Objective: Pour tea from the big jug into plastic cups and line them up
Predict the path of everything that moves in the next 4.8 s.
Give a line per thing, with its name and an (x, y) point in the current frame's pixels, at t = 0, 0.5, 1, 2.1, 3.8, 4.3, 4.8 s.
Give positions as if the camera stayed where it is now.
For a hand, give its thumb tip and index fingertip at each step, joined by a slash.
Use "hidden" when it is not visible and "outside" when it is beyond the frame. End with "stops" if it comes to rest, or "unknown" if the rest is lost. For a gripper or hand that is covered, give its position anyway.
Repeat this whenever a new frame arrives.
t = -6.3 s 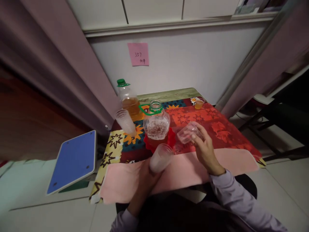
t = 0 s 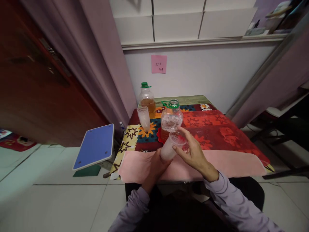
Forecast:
stack of clear plastic cups: (170, 148) (167, 150) hidden (144, 130) (146, 130) (149, 126) (149, 123)
right hand: (173, 146)/(176, 128) (163, 160)/(170, 137) (169, 160)/(169, 153) (174, 162)/(172, 161) (174, 162)/(172, 161) (174, 162)/(172, 162) (178, 156)/(178, 152)

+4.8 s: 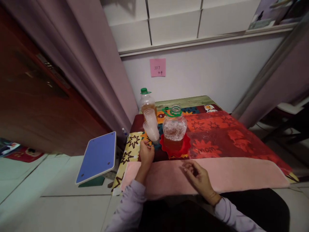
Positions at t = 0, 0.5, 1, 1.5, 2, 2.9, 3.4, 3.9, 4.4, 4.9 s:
open clear tea jug with green handle: (174, 129) (174, 125) (175, 125) (142, 156) (143, 155) (144, 155) (142, 155) (142, 155) (144, 157) (144, 157)
red scalloped plastic plate: (176, 148) (176, 148) (176, 148) (176, 148) (176, 148) (179, 143) (180, 141) stops
left hand: (155, 145)/(151, 142) (180, 137)/(167, 121) (184, 145)/(164, 118) (150, 168)/(135, 150) (153, 175)/(140, 157) (154, 175)/(141, 156) (152, 173)/(143, 161) (152, 172)/(144, 162) (146, 177)/(130, 166) (193, 152)/(187, 157)
right hand: (185, 166)/(184, 161) (172, 142)/(180, 123) (172, 145)/(179, 122) (143, 177)/(150, 142) (188, 140)/(192, 141) unknown

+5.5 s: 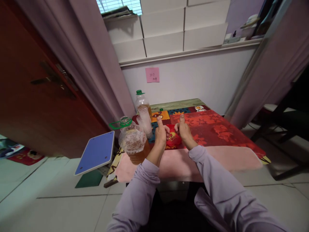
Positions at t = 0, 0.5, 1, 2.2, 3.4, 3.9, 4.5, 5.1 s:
clear plastic cup: hidden hidden hidden hidden hidden (144, 118) (172, 132) (168, 133)
left hand: (157, 116)/(168, 132) (159, 117)/(168, 134) (159, 117)/(168, 133) (146, 159)/(127, 149) (145, 155)/(132, 145) (144, 154)/(132, 146) stops

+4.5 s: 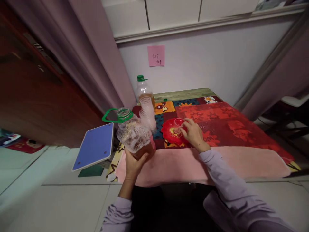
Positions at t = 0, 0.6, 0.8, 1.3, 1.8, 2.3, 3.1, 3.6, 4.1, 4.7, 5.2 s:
open clear tea jug with green handle: (135, 137) (137, 137) (136, 138) (135, 138) (136, 136) (136, 136) (136, 136) (137, 133) (154, 133) (155, 134) (156, 135)
left hand: (148, 153)/(132, 143) (147, 153)/(132, 143) (147, 153)/(133, 143) (148, 154)/(133, 144) (148, 153)/(133, 142) (147, 153)/(132, 142) (147, 153)/(132, 143) (147, 147)/(133, 142) (152, 152)/(135, 136) (149, 153)/(134, 136) (151, 152)/(138, 134)
right hand: (180, 128)/(181, 128) (168, 131)/(169, 121) (156, 132)/(155, 117) (152, 130)/(154, 124) (153, 131)/(156, 118) (174, 130)/(181, 118) (172, 130)/(178, 118) (145, 153)/(147, 134) (151, 155)/(147, 142) (155, 151)/(147, 138) (150, 153)/(146, 142)

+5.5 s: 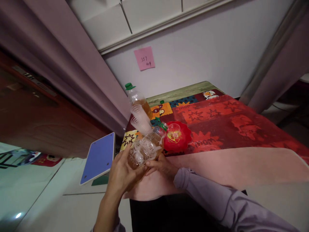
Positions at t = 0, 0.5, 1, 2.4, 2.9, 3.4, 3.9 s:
left hand: (145, 163)/(133, 143) (146, 160)/(136, 139) (146, 160)/(135, 138) (149, 156)/(137, 137) stops
right hand: (144, 164)/(143, 154) (146, 162)/(144, 152) (146, 161)/(144, 152) (148, 159)/(144, 151) stops

